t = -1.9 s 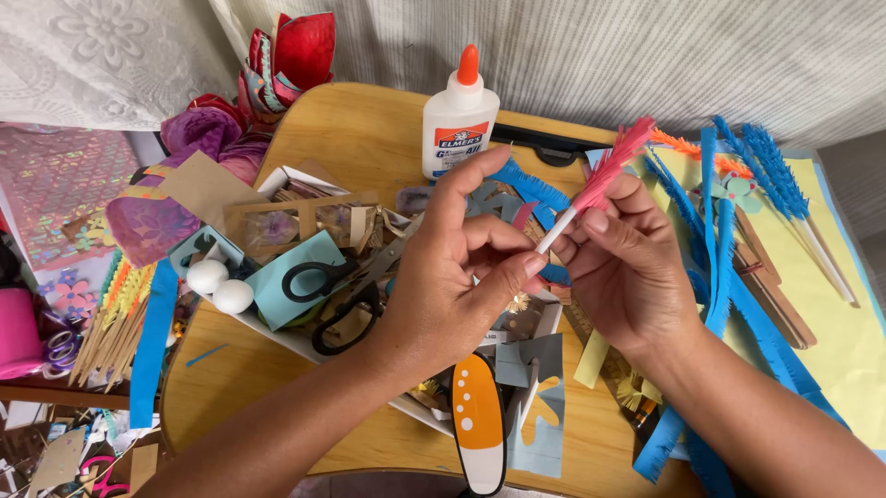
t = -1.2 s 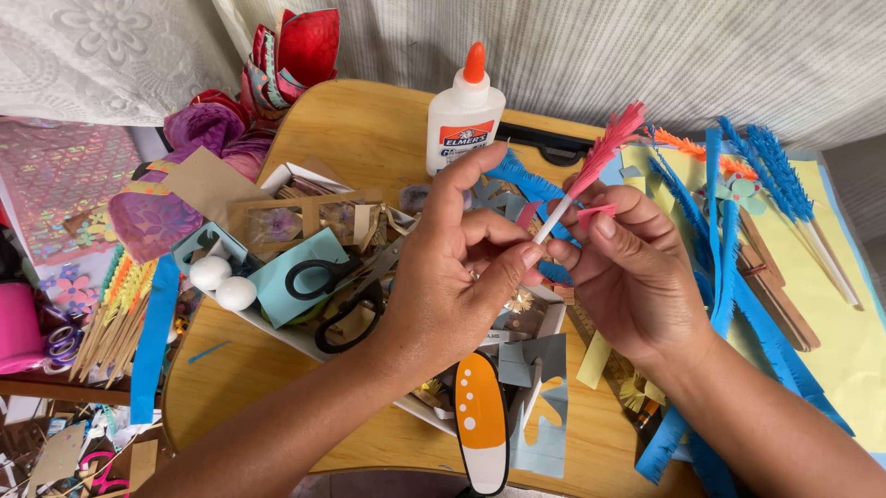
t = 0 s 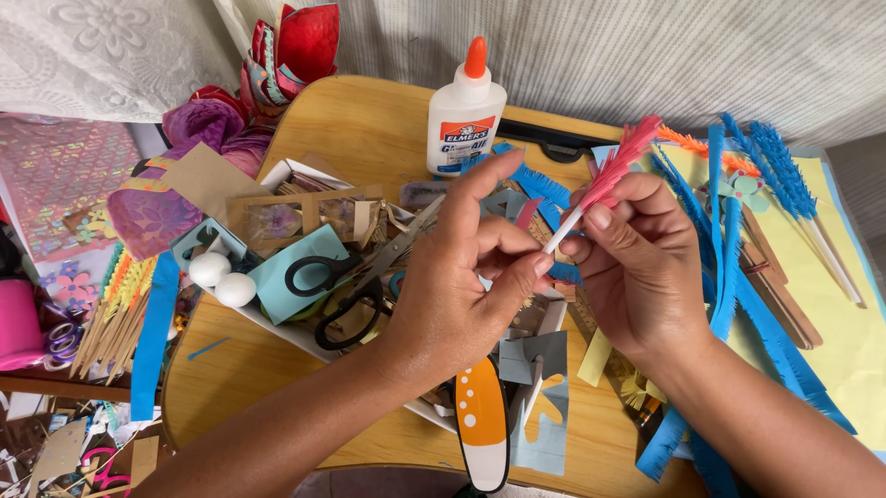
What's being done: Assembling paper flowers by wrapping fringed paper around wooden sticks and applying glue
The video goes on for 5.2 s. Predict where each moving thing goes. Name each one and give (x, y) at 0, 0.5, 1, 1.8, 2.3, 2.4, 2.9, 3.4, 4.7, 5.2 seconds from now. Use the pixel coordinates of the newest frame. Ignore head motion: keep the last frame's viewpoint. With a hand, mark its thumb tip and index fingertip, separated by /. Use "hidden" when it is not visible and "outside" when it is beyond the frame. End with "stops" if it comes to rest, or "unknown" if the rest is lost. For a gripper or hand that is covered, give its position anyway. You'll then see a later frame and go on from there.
left hand: (547, 260)/(518, 159) (559, 270)/(532, 167) (557, 267)/(533, 165) (545, 270)/(536, 168) (546, 262)/(530, 161) (545, 261)/(528, 161) (541, 260)/(517, 152) (537, 259)/(511, 150) (543, 259)/(518, 147) (549, 263)/(526, 152)
right hand: (592, 214)/(604, 206) (596, 224)/(648, 152) (596, 222)/(627, 148) (588, 235)/(615, 171) (594, 229)/(594, 165) (591, 229)/(591, 163) (585, 222)/(584, 204) (585, 225)/(581, 201) (585, 226)/(571, 205) (579, 228)/(569, 206)

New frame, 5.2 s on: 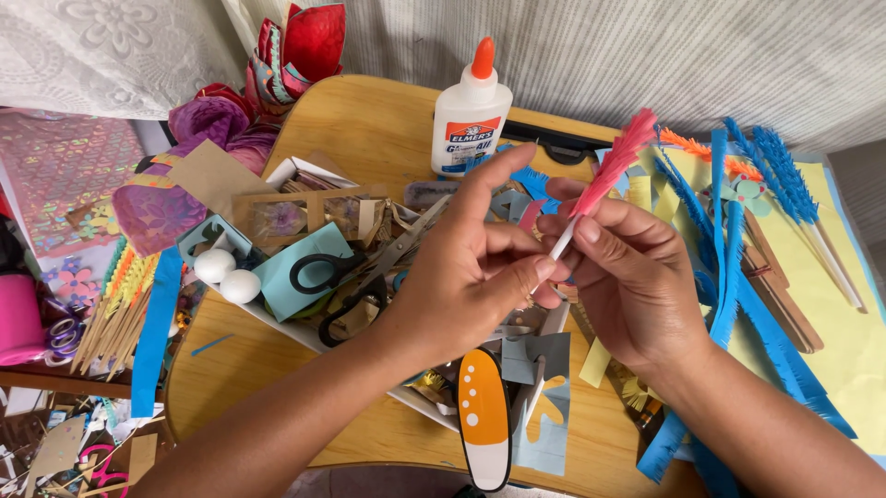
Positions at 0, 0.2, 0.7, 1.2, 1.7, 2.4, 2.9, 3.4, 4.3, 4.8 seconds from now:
pink fringed paper flower on white stick: (598, 188) (605, 189) (588, 194) (583, 201) (583, 204) (580, 207) (577, 209) (573, 211) (570, 216) (581, 206)
left hand: (553, 264)/(530, 153) (528, 224)/(532, 175) (533, 254)/(552, 244) (533, 237)/(539, 226) (535, 241)/(541, 228) (532, 228)/(535, 227) (536, 234)/(535, 227) (534, 231)/(533, 232) (536, 229)/(531, 226) (522, 220)/(530, 225)
right hand: (582, 229)/(573, 208) (594, 218)/(585, 202) (573, 230)/(570, 207) (567, 236)/(561, 212) (564, 243)/(562, 216) (564, 246)/(562, 219) (558, 247)/(556, 221) (556, 249)/(549, 224) (551, 253)/(547, 228) (566, 240)/(555, 217)

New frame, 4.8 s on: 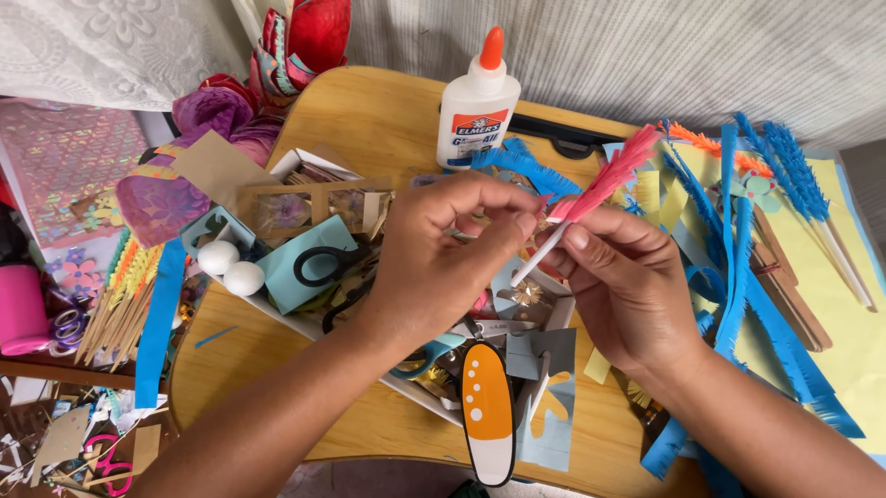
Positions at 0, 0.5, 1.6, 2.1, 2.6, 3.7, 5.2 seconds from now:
pink fringed paper flower on white stick: (588, 202) (578, 213) (582, 209) (565, 221) (565, 220) (575, 210) (585, 216)
left hand: (528, 216)/(536, 221) (532, 229)/(533, 236) (540, 239)/(541, 240) (527, 235)/(516, 245) (527, 237)/(521, 245) (539, 235)/(531, 226) (537, 226)/(523, 233)
right hand: (572, 237)/(561, 214) (558, 254)/(554, 230) (565, 232)/(550, 229) (546, 258)/(553, 239) (545, 257)/(547, 236) (559, 254)/(551, 231) (564, 258)/(568, 228)

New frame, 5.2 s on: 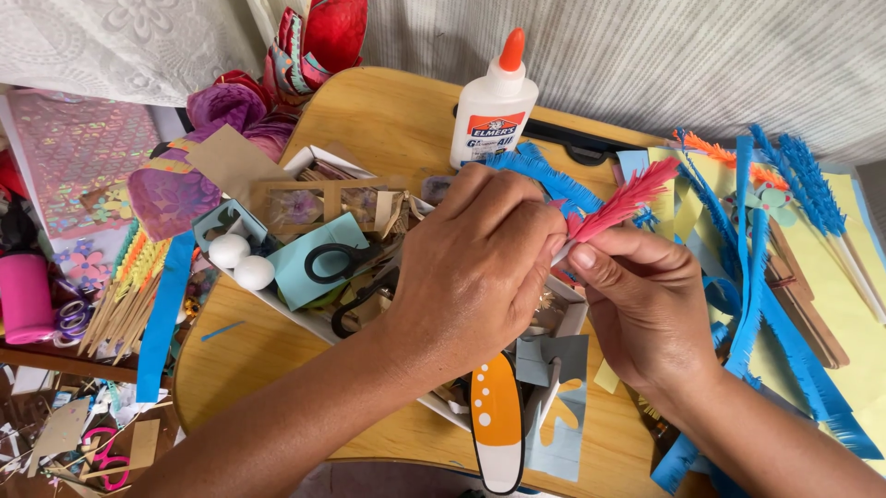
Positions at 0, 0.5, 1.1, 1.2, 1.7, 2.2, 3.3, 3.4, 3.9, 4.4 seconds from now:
pink fringed paper flower on white stick: (605, 219) (601, 218) (601, 219) (601, 219) (602, 219) (602, 221) (595, 201) stops
left hand: (559, 226)/(543, 233) (553, 228)/(542, 235) (557, 228)/(544, 238) (553, 230)/(543, 236) (547, 229)/(543, 241) (554, 230)/(546, 241) (464, 197)/(437, 197) (468, 199)/(435, 197) (485, 303)/(475, 291) (475, 297)/(478, 295)
right hand: (580, 261)/(585, 231) (577, 262)/(584, 235) (577, 263)/(579, 236) (575, 264)/(578, 236) (577, 263)/(576, 239) (576, 264)/(576, 241) (595, 229)/(596, 213) stops

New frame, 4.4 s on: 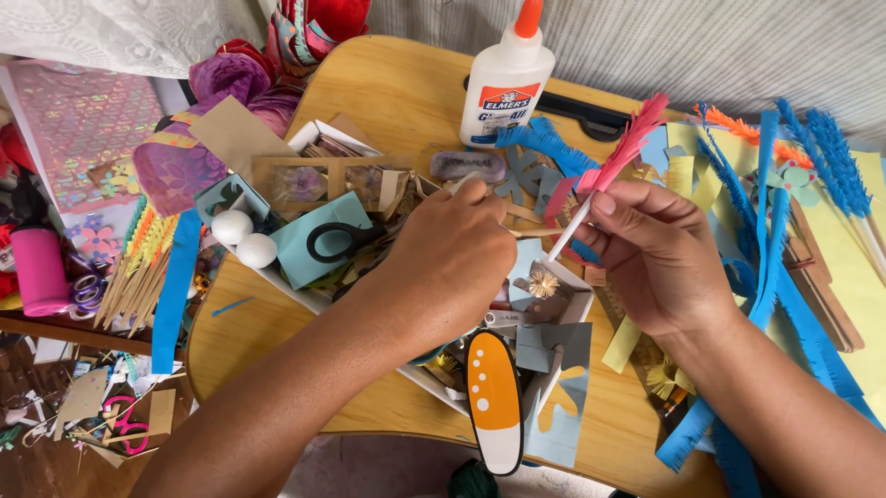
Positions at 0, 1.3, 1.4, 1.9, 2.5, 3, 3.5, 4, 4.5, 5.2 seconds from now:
pink fringed paper flower on white stick: (608, 174) (592, 214) (596, 211) (608, 193) (627, 186) (635, 180) (621, 185) (593, 189) (594, 191) (592, 196)
short pink fringed paper strip: hidden (538, 197) (535, 190) (525, 193) (542, 195) (560, 196) (529, 180) (531, 186) (539, 204) (540, 205)
left hand: (483, 273)/(486, 272) (525, 187)/(538, 188) (530, 180)/(539, 176) (538, 197)/(545, 194) (534, 167)/(530, 182) (549, 191)/(552, 193) (538, 185)/(534, 103) (546, 187)/(541, 118) (559, 204)/(558, 147) (562, 202)/(562, 157)
right hand: (605, 205)/(605, 188) (584, 252)/(569, 230) (588, 251)/(566, 229) (597, 230)/(590, 207) (617, 221)/(605, 200) (625, 210)/(617, 186) (608, 220)/(602, 198) (588, 221)/(581, 200) (588, 221)/(577, 207) (586, 227)/(579, 212)

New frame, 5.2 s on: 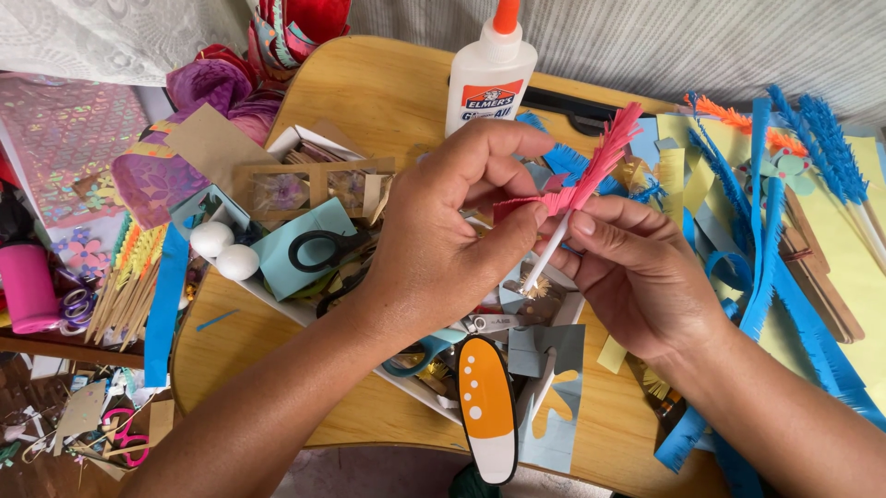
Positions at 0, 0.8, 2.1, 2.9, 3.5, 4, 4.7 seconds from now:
pink fringed paper flower on white stick: (581, 192) (580, 193) (580, 197) (582, 196) (610, 175) (626, 165) (634, 161)
short pink fringed paper strip: (526, 205) (527, 207) (528, 209) (529, 210) (552, 178) (565, 178) (575, 187)
left hand: (549, 201)/(547, 154) (540, 204)/(545, 154) (546, 206)/(550, 154) (540, 205)/(542, 147) (550, 204)/(529, 150) (573, 237)/(560, 235) (576, 236)/(565, 244)
right hand: (577, 224)/(570, 209) (576, 224)/(564, 210) (575, 230)/(563, 209) (576, 228)/(559, 210) (599, 205)/(581, 186) (606, 204)/(595, 192) (615, 201)/(594, 174)

